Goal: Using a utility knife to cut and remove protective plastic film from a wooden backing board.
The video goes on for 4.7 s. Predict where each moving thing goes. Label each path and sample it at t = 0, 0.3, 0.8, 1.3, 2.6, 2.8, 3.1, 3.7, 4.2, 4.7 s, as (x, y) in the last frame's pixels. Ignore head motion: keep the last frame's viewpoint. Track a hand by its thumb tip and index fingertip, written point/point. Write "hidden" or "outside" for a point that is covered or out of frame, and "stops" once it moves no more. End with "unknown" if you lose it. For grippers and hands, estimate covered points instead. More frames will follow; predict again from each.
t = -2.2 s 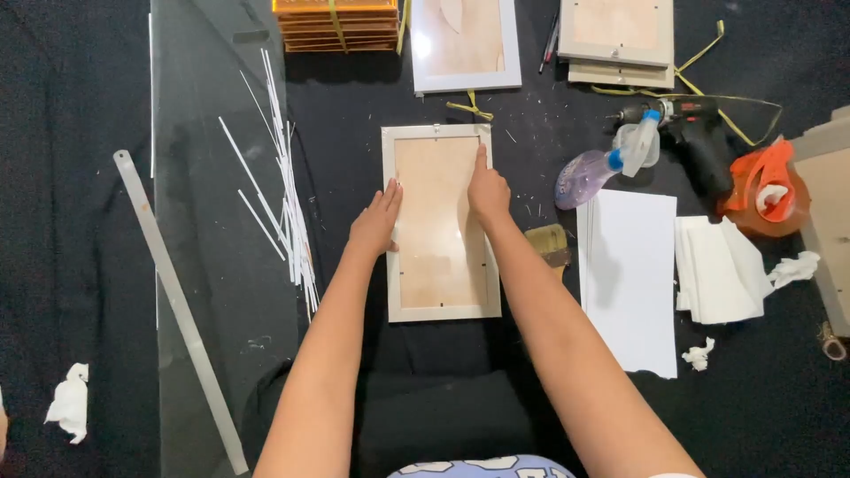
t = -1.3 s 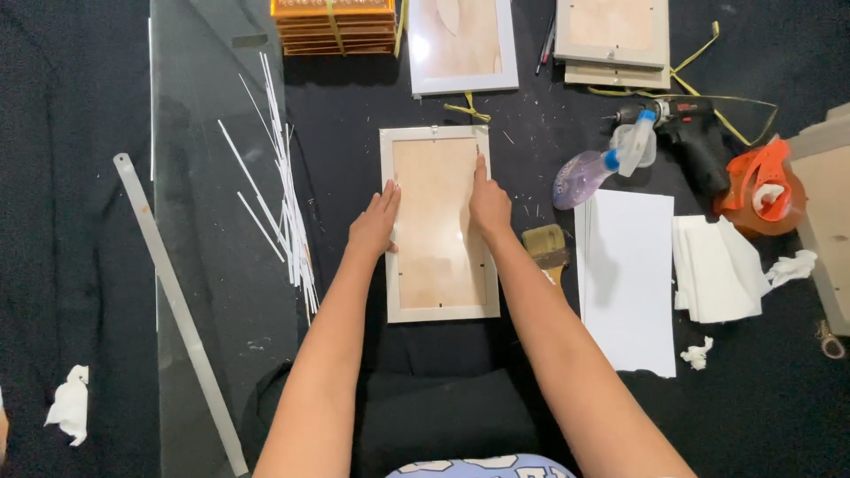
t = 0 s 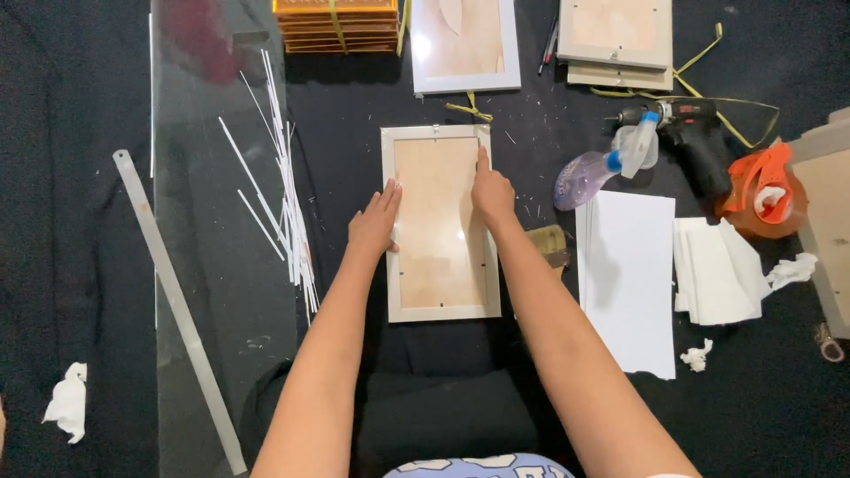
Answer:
red utility knife: (481, 150) (483, 154) (480, 151) (481, 153) (481, 151) (480, 151) (481, 154) (481, 170) (481, 183) (486, 177)
left hand: (394, 255)/(400, 189) (394, 254)/(401, 190) (395, 251)/(401, 197) (440, 287)/(419, 227) unknown
right hand: (480, 176)/(480, 150) (481, 180)/(484, 155) (479, 177)/(483, 152) (478, 178)/(481, 152) (480, 176)/(482, 149) (479, 177)/(483, 151) (479, 181)/(483, 155) (477, 196)/(483, 171) (482, 213)/(484, 184) (486, 206)/(490, 176)

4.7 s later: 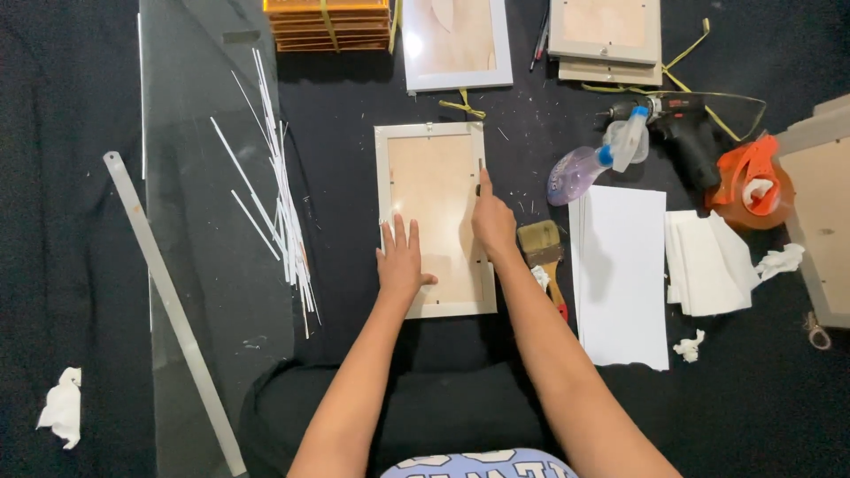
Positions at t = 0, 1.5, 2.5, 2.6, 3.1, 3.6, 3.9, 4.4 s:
red utility knife: (481, 173) (477, 182) (478, 209) (480, 208) (477, 189) (479, 204) (479, 215) (479, 226)
right hand: (481, 202)/(485, 172) (478, 211)/(480, 183) (479, 245)/(483, 211) (482, 241)/(485, 209) (477, 217)/(481, 188) (481, 238)/(483, 204) (485, 248)/(483, 216) (486, 261)/(483, 229)

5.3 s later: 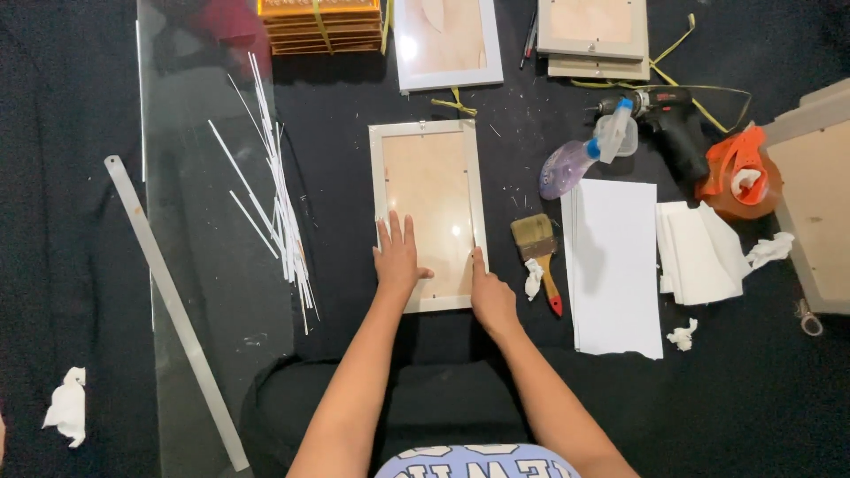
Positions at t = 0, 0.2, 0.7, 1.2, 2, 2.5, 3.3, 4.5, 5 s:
red utility knife: (475, 250) (476, 257) (479, 266) (480, 274) (482, 298) (480, 273) (479, 270) (416, 301) (416, 300)
left hand: (431, 276)/(408, 219) (431, 276)/(408, 219) (432, 276)/(408, 219) (432, 275)/(409, 218) (432, 277)/(409, 219) (431, 276)/(408, 219) (431, 275)/(408, 219) (401, 267)/(396, 213) (399, 267)/(397, 214)
right hand: (481, 284)/(478, 251) (482, 294)/(480, 258) (487, 306)/(482, 267) (489, 314)/(482, 275) (492, 339)/(485, 302) (489, 304)/(486, 270) (485, 301)/(484, 270) (432, 308)/(409, 299) (437, 308)/(414, 299)

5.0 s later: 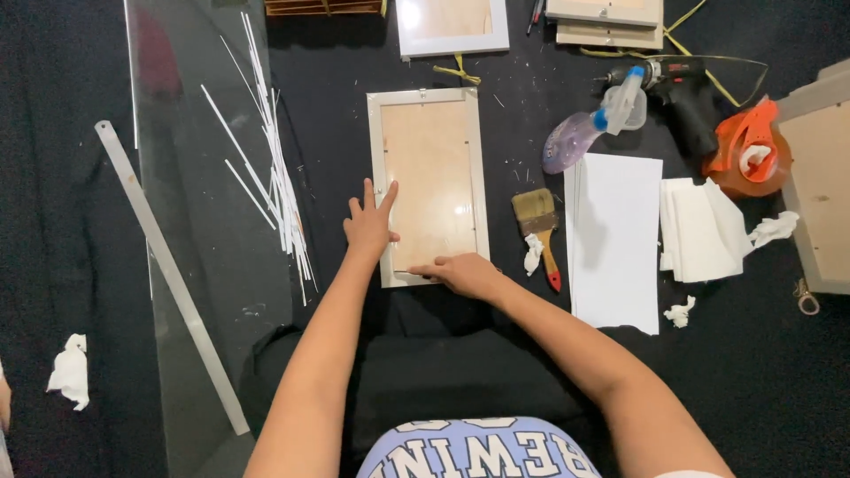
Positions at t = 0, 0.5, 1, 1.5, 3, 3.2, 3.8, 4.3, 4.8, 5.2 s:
red utility knife: (413, 272) (413, 273) (432, 274) (419, 273) (433, 272) (431, 272) (416, 272) (428, 273) (433, 273) (442, 271)
right hand: (433, 280)/(411, 271) (434, 281)/(413, 274) (451, 281)/(431, 274) (439, 279)/(418, 272) (454, 278)/(434, 272) (449, 278)/(430, 270) (434, 277)/(412, 271) (451, 277)/(429, 271) (455, 278)/(434, 272) (465, 276)/(441, 268)

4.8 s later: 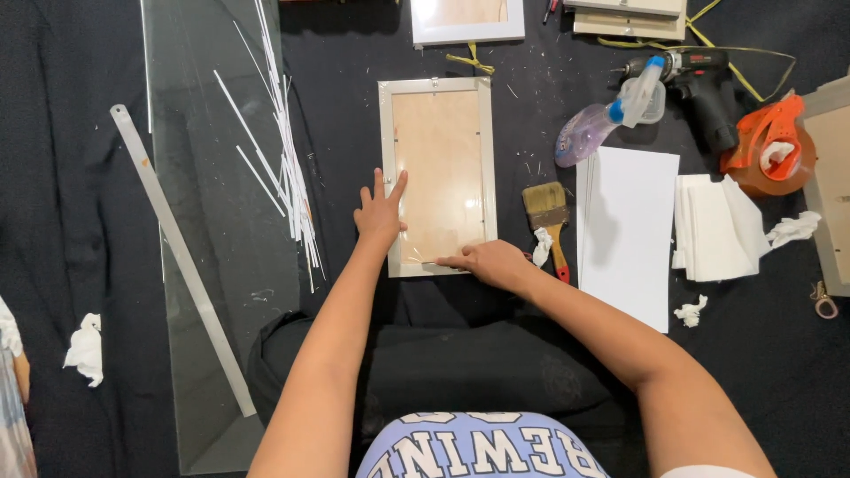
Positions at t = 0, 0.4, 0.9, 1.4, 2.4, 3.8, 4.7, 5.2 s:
red utility knife: (440, 263) (449, 261) (456, 262) (476, 260) (501, 259) (420, 132) (396, 120) (395, 121)
left hand: (404, 226)/(403, 174) (404, 225)/(403, 174) (404, 224)/(402, 172) (403, 225)/(402, 173) (403, 224)/(402, 172) (401, 213)/(393, 155) (396, 210)/(385, 156) (396, 209)/(386, 154)
right hand: (462, 269)/(441, 262) (472, 267)/(448, 259) (478, 265)/(453, 258) (500, 262)/(472, 258) (517, 265)/(496, 260) (412, 131)/(410, 106) (389, 115)/(392, 88) (392, 119)/(394, 93)

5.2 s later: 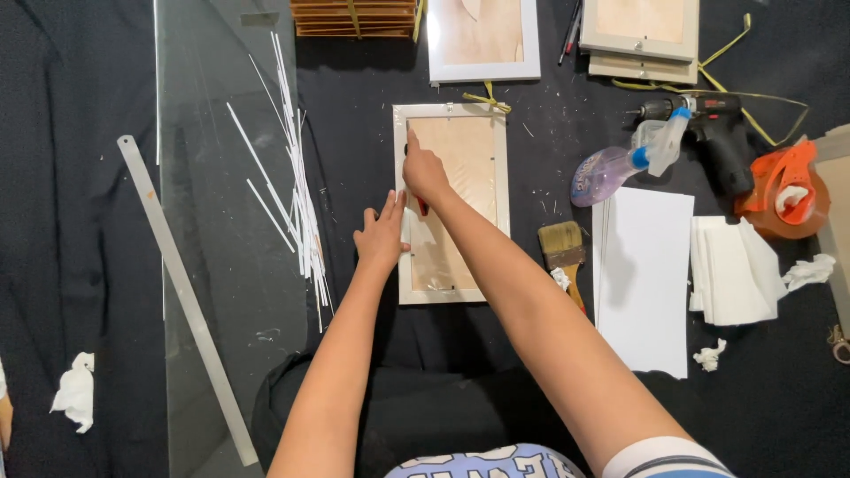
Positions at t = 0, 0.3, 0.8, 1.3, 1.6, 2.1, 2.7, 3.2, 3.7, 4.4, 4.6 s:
red utility knife: (412, 159) (411, 166) (411, 173) (415, 192) (416, 196) (414, 197) (414, 217) (412, 239) (412, 240) (414, 269) (415, 271)
right hand: (409, 158)/(411, 131) (407, 164)/(409, 137) (408, 171)/(410, 144) (407, 188)/(409, 164) (412, 195)/(412, 171) (409, 195)/(410, 169) (402, 224)/(410, 189) (410, 253)/(413, 225) (414, 255)/(413, 226) (418, 294)/(417, 258) (416, 292)/(416, 258)

